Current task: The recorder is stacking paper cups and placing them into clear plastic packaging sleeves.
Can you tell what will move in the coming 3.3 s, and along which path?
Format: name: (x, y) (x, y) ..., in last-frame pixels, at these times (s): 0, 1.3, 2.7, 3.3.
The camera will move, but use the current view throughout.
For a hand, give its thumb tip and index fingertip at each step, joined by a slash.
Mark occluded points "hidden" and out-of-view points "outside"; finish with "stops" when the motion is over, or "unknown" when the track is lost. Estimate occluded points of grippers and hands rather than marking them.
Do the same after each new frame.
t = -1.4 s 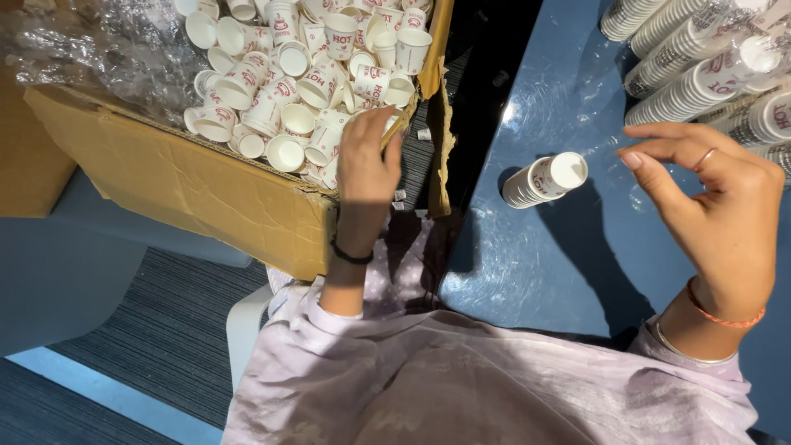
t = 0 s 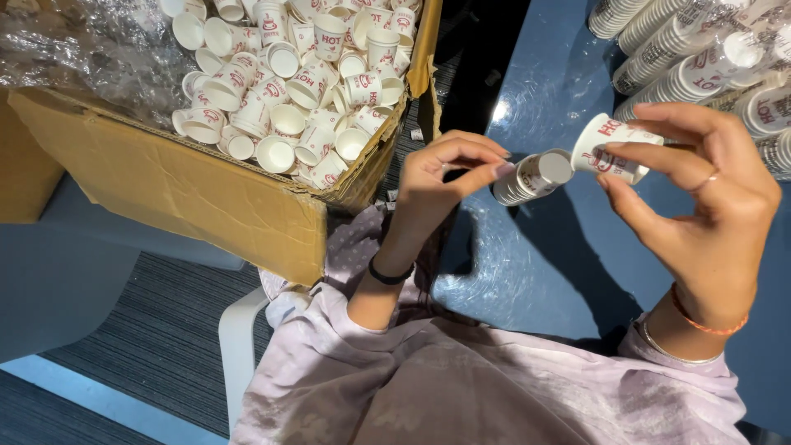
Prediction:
white paper cup: (614, 148) (551, 171) (551, 171) hidden
white paper cup: hidden hidden (504, 164) (565, 162)
left hand: (501, 172)/(501, 164) (352, 131)/(322, 93) (482, 177)/(494, 173) (567, 194)/(544, 136)
right hand: (594, 175)/(616, 145) (598, 180)/(616, 161) (596, 191)/(649, 140) (600, 173)/(617, 128)

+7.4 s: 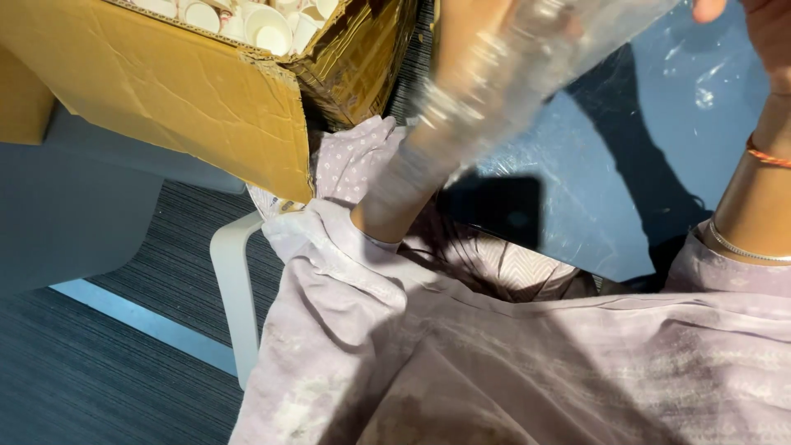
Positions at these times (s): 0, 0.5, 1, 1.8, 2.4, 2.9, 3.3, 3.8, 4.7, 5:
tall stack of paper cups: hidden (600, 43) (600, 43) (600, 43) (593, 40) (597, 29) (579, 43) (526, 13) outside outside
clear plastic sleeve: (531, 74) (636, 14) (620, 26) outside outside (602, 17) (584, 36) (531, 9) outside outside
left hand: outside/(535, 18) outside/(573, 25) (561, 39)/(572, 13) (532, 76)/(538, 31) (585, 78)/outside (620, 142)/(627, 79) (604, 133)/(598, 93) (517, 88)/(511, 48) (544, 103)/(564, 47) (547, 104)/(604, 73)

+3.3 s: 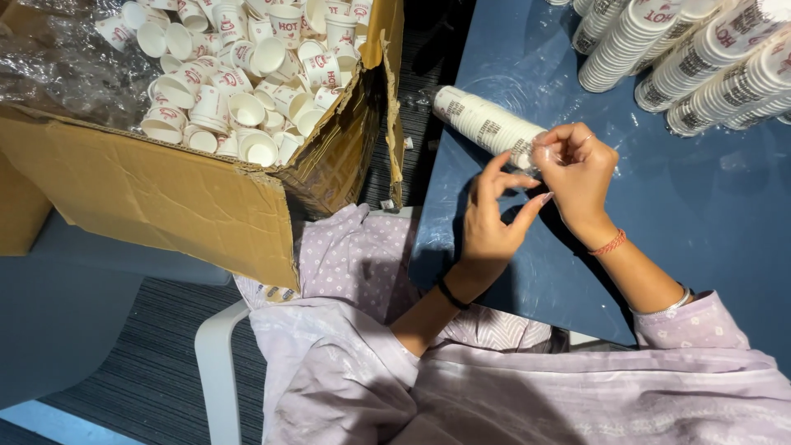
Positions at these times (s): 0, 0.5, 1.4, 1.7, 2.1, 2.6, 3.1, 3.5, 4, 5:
tall stack of paper cups: (492, 126) (447, 108) (471, 99) (546, 99) (642, 87) (668, 65) (664, 60) (602, 103) stops
clear plastic sleeve: (489, 125) (441, 111) (463, 98) (545, 94) (648, 84) (672, 62) (668, 58) (602, 103) stops
left hand: (527, 191)/(516, 161) (458, 155)/(448, 126) (481, 167)/(486, 126) (481, 169)/(517, 146) (486, 175)/(502, 151) (489, 179)/(496, 168) (486, 179)/(493, 168) (466, 162)/(472, 137) (299, 65)/(273, 40) (293, 83)/(319, 39)
right hand: (540, 147)/(547, 147) (500, 177)/(478, 163) (506, 157)/(515, 143) (524, 166)/(541, 99) (579, 132)/(630, 93) (613, 106)/(690, 80) (610, 94)/(668, 93) (504, 177)/(524, 180) (497, 190)/(519, 194) (502, 194)/(523, 197)

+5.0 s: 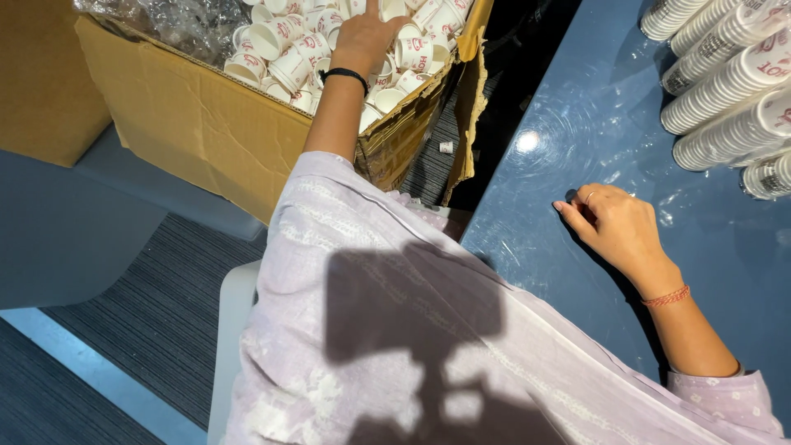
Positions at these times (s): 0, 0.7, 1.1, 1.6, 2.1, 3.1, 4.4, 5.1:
white paper cup: hidden hidden (580, 158) (633, 158) (605, 163) (605, 163) hidden hidden
white paper cup: hidden hidden (554, 84) (534, 124) (574, 159) (603, 160) hidden hidden
white paper cup: hidden hidden (531, 159) (534, 177) (552, 221) (554, 213) (600, 162) hidden
white paper cup: hidden hidden (514, 124) (506, 157) (534, 188) (529, 185) (551, 207) (605, 164)
left hand: (365, 54)/(402, 16) (333, 27)/(332, 12) (537, 146)/(528, 98) (526, 173)/(515, 137) (549, 212)/(547, 167) (546, 209)/(538, 176) (561, 233)/(566, 174) (563, 217)/(562, 178)
right hand: (559, 206)/(579, 213) (559, 198)/(576, 207) (552, 212)/(631, 156) (618, 171)/(648, 157) (598, 181)/(626, 156) (579, 222)/(624, 171) (543, 221)/(564, 195) (619, 165)/(643, 159)

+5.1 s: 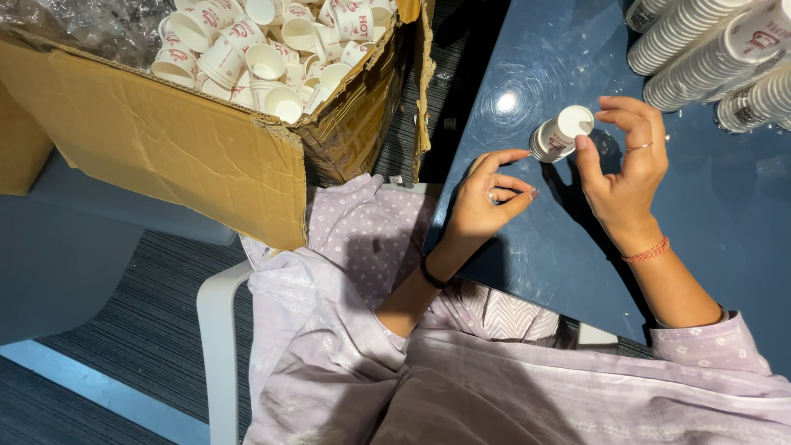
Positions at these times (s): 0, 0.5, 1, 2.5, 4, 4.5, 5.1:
white paper cup: hidden hidden hidden (527, 189) (561, 166) (569, 126) (566, 124)
white paper cup: hidden hidden hidden (495, 209) (493, 174) (494, 170) (566, 169)
white paper cup: hidden hidden hidden (494, 229) (493, 215) (496, 212) (501, 205)
left hand: (532, 193)/(527, 153) (448, 108)/(444, 84) unknown
right hand: (581, 133)/(604, 124) (598, 129)/(619, 108) (592, 134)/(621, 109) (533, 208)/(559, 161) (550, 186)/(588, 172) (567, 151)/(582, 129) (541, 186)/(582, 163)

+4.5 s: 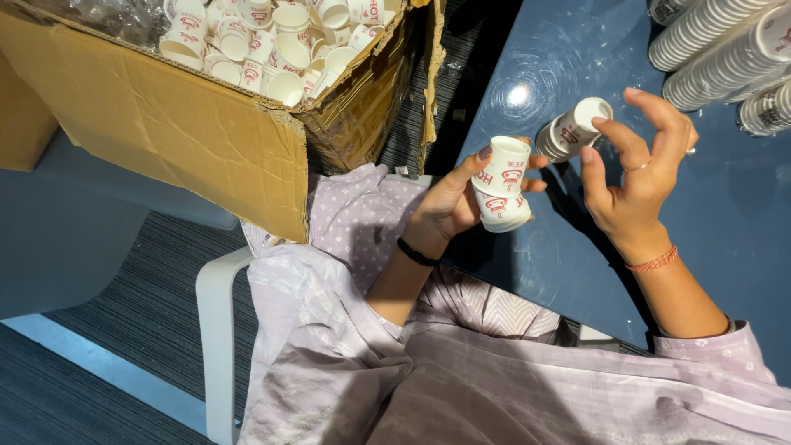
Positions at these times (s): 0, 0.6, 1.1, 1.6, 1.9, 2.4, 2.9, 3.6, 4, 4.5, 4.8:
white paper cup: (503, 166) (578, 166) (586, 120) (586, 120) (586, 120) hidden hidden hidden hidden hidden hidden
white paper cup: (503, 208) (508, 202) (533, 195) (550, 187) (614, 163) (602, 122) (585, 123) hidden hidden hidden hidden
white paper cup: hidden hidden hidden hidden (542, 172) (542, 165) (618, 157) hidden hidden hidden hidden
white paper cup: hidden hidden hidden hidden hidden hidden (534, 165) (592, 105) (592, 114) (589, 121) (589, 121)
left hand: (485, 150)/(529, 147) (522, 185)/(547, 179) (534, 228)/(564, 167) (536, 225)/(556, 142) (529, 203)/(537, 155) (519, 191)/(528, 150) (528, 191)/(531, 147) (591, 140)/(577, 82) (601, 146)/(588, 85) outside (374, 32)/outside
right hand: (579, 148)/(597, 126) (551, 183)/(595, 161) (576, 174)/(597, 147) (540, 207)/(575, 177) (589, 188)/(643, 169) (576, 178)/(608, 138) (595, 178)/(650, 160) (576, 143)/(645, 97) (594, 163)/(650, 102) (600, 162)/(657, 110) (596, 166)/(652, 117)

